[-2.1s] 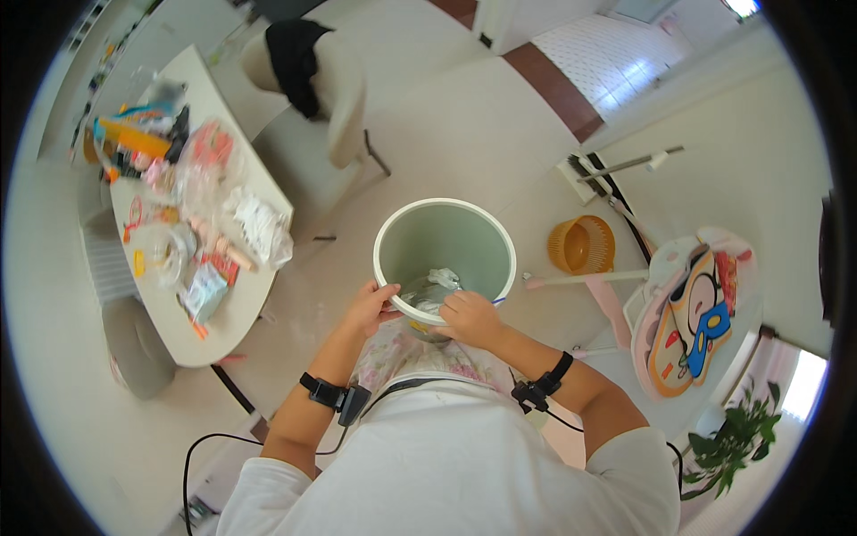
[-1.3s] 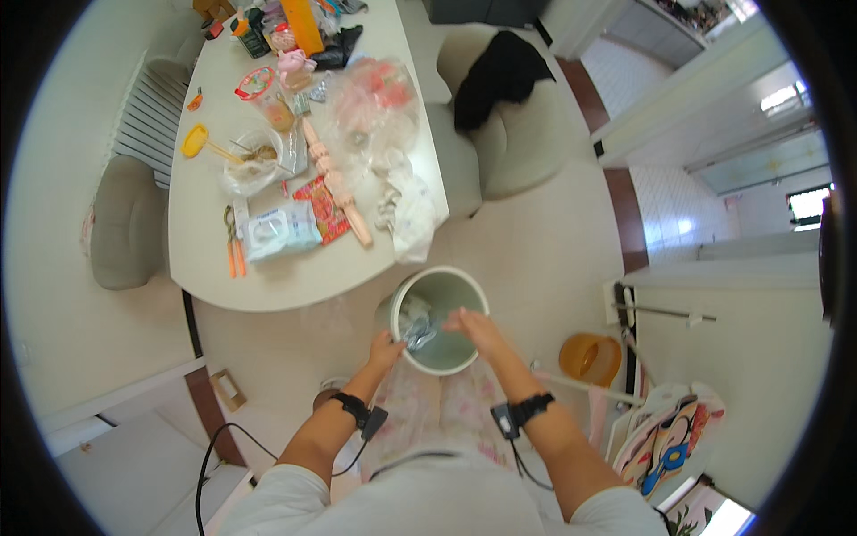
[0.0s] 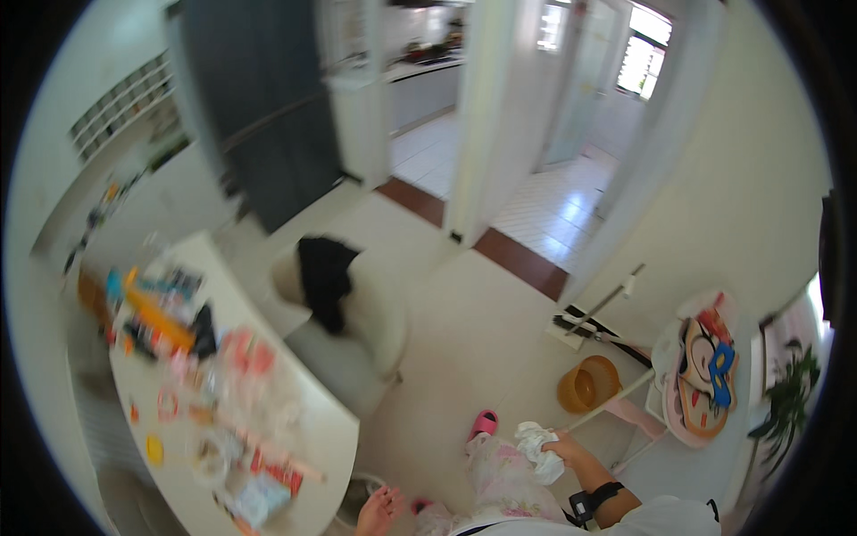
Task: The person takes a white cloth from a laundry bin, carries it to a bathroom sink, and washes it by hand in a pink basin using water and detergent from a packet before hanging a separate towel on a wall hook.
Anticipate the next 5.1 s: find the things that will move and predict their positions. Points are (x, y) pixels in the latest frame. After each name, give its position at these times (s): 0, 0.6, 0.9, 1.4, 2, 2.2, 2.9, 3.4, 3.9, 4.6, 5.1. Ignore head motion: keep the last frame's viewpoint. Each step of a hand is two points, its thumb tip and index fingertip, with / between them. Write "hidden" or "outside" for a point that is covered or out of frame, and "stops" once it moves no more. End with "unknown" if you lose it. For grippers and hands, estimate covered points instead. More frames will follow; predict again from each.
white cloth: (538, 450) (535, 237) (553, 222) (595, 211) (600, 165) (610, 177) (619, 160) (577, 187) (553, 212) (557, 213) (552, 204)
pink basin: hidden hidden hidden hidden hidden hidden hidden hidden (623, 247) (623, 247) (642, 311)
left hand: (381, 500)/(387, 491) (445, 275)/(452, 281) (474, 193)/(475, 190) (536, 84)/(534, 70) (512, 88)/(512, 77) (566, 127)/(566, 124) (618, 158)/(621, 161) (580, 184)/(575, 186) (559, 205)/(556, 209) (561, 208)/(555, 212) (558, 202)/(552, 205)
right hand: (545, 447)/(542, 435) (545, 239)/(531, 240) (560, 226)/(552, 223) (600, 208)/(596, 206) (604, 162)/(604, 167) (613, 174)/(613, 180) (630, 161)/(623, 164) (596, 203)/(592, 203) (557, 207)/(554, 216) (588, 227)/(585, 230) (632, 312)/(635, 317)

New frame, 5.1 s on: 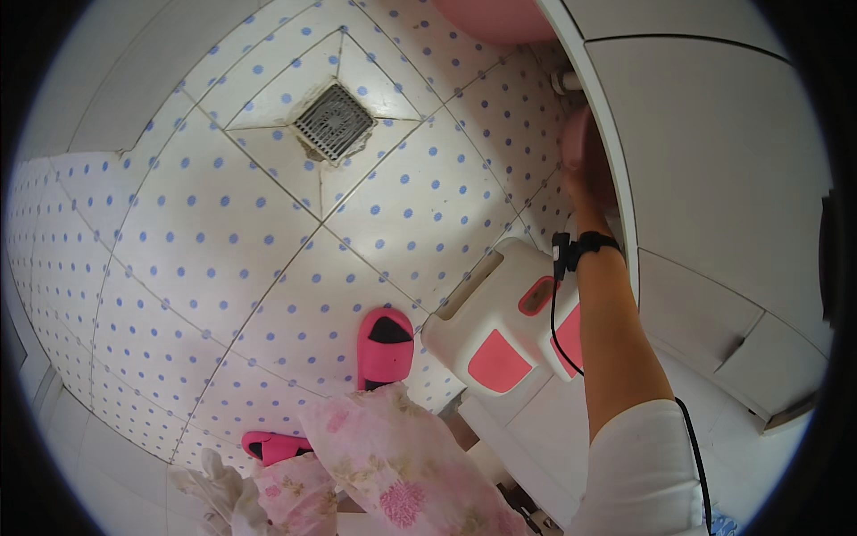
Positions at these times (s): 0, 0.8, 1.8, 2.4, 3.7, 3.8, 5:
white cloth: (221, 498) outside hidden hidden (800, 271) (804, 272) (802, 295)
pink basin: (587, 158) (323, 406) hidden hidden hidden hidden hidden
left hand: outside/(246, 514) outside unknown
right hand: (561, 168)/(567, 167) (434, 415)/(451, 420) unknown

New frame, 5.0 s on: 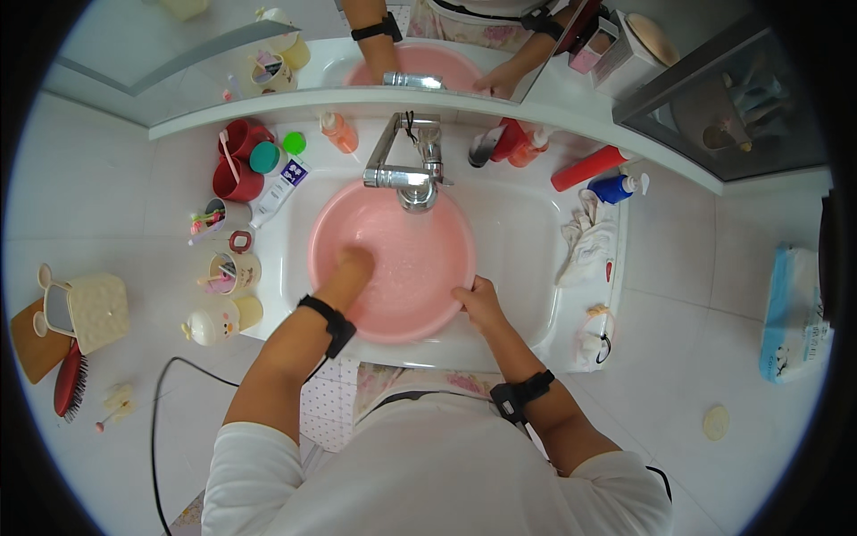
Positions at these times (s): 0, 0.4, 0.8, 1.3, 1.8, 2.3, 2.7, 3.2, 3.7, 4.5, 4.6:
pink basin: (392, 260) (383, 265) (384, 276) (383, 277) (390, 263) (374, 270) (376, 268) (406, 262) (394, 268) stops
left hand: (399, 286)/(397, 280) (380, 261)/(374, 257) (379, 231)/(376, 226) (390, 258)/(391, 251) (399, 280)/(390, 277) (428, 254)/(422, 247) (404, 302)/(403, 295) (317, 278)/(303, 259) (326, 301)/(331, 304) (328, 292)/(322, 272) (326, 292)/(318, 271)
right hand: (452, 293)/(448, 285) (455, 293)/(451, 288) (456, 301)/(450, 291) (452, 304)/(448, 294) (448, 302)/(442, 294) (439, 302)/(434, 296) (439, 294)/(433, 283) (459, 282)/(452, 275) (461, 270)/(452, 257) (445, 278)/(444, 262) (446, 278)/(445, 261)

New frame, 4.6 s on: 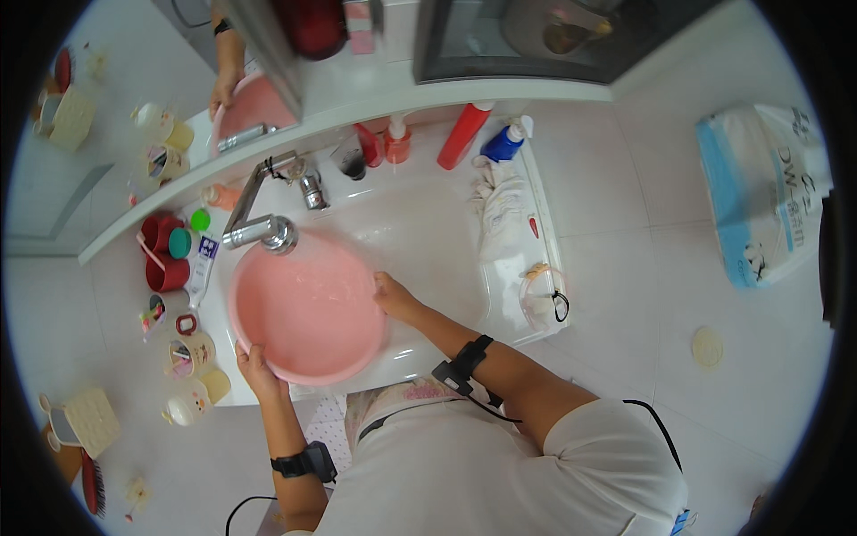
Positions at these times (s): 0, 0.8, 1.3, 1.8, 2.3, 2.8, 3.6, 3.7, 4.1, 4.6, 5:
white cloth: (503, 212) (380, 271) (362, 284) (346, 276) (346, 278) (359, 274) (353, 269) (350, 271) stops
pink basin: (308, 306) (284, 313) (342, 287) stops
left hand: (259, 348)/(247, 332) (262, 350)/(250, 336) (296, 315)/(282, 307) (325, 281)/(324, 271) (312, 287)/(304, 275) (321, 280)/(318, 277) (343, 306)/(344, 286) (343, 305)/(341, 287) (335, 294)/(327, 278) (335, 297)/(322, 275) (342, 308)/(336, 283)
right hand: (372, 294)/(368, 278) (369, 280)/(359, 249) (368, 284)/(362, 256) (339, 286)/(333, 263) (352, 247)/(351, 243) (368, 236)/(368, 239) (372, 295)/(356, 263) (366, 293)/(351, 263) (363, 258)/(357, 252) (357, 271)/(355, 253) (366, 277)/(357, 262)

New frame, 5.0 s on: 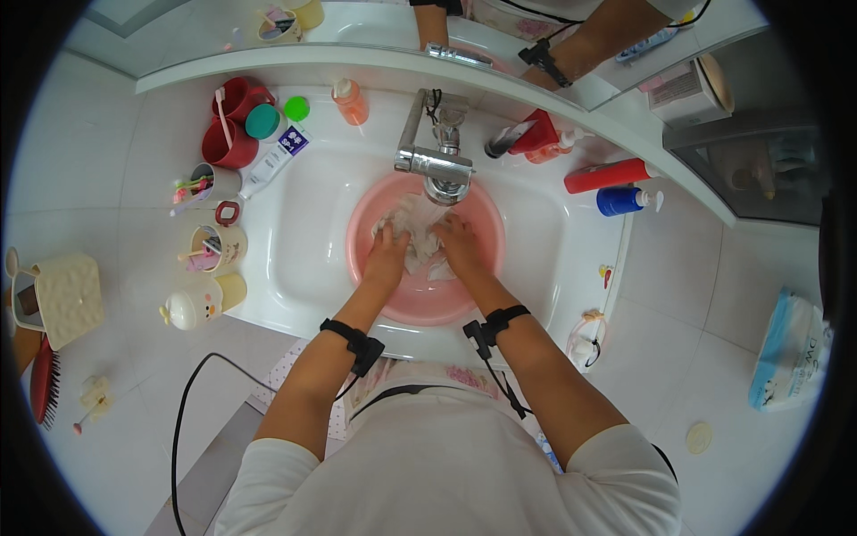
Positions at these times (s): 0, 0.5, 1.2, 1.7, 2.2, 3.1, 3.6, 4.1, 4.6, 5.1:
white cloth: (416, 234) (424, 241) (415, 231) (429, 248) (427, 244) (428, 243) (413, 235) (427, 255) (412, 240) (430, 248)
left hand: (401, 263)/(409, 237) (392, 229)/(394, 215) (404, 253)/(403, 227) (401, 224)/(402, 221) (415, 224)/(412, 215) (397, 221)/(402, 212) (404, 264)/(414, 244) (416, 254)/(422, 241) (423, 260)/(432, 234) (439, 274)/(452, 251)
right hand: (441, 246)/(439, 227) (460, 225)/(455, 218) (441, 245)/(428, 227) (454, 222)/(450, 211) (456, 242)/(454, 224) (452, 245)/(447, 222) (440, 256)/(427, 231) (479, 240)/(479, 228) (494, 259)/(499, 254) (498, 271)/(502, 264)

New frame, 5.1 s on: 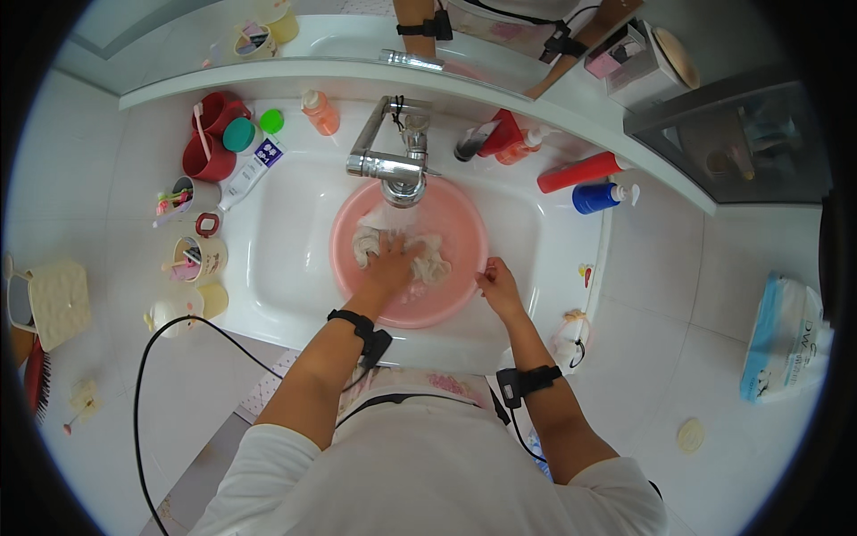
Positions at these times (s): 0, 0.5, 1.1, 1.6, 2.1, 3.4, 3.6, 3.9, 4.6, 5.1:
small detergent packet: hidden hidden hidden hidden hidden (614, 217) (509, 258) (423, 277) (418, 296) (421, 288)
left hand: (414, 279)/(427, 256) (391, 252)/(399, 227) (385, 271)/(391, 250) (377, 247)/(385, 246) (378, 200)/(390, 196) (377, 280)/(386, 259) (438, 287)/(444, 274) (423, 304)/(423, 302) (418, 311)/(417, 324) (425, 297)/(427, 300)
right hand: (473, 274)/(477, 267) (414, 268)/(409, 259) (418, 250)/(415, 232) (416, 243)/(410, 235) (382, 192)/(385, 187) (587, 240)/(597, 234) (491, 276)/(513, 262) (424, 299)/(430, 278) (417, 317)/(420, 321) (428, 294)/(426, 315)

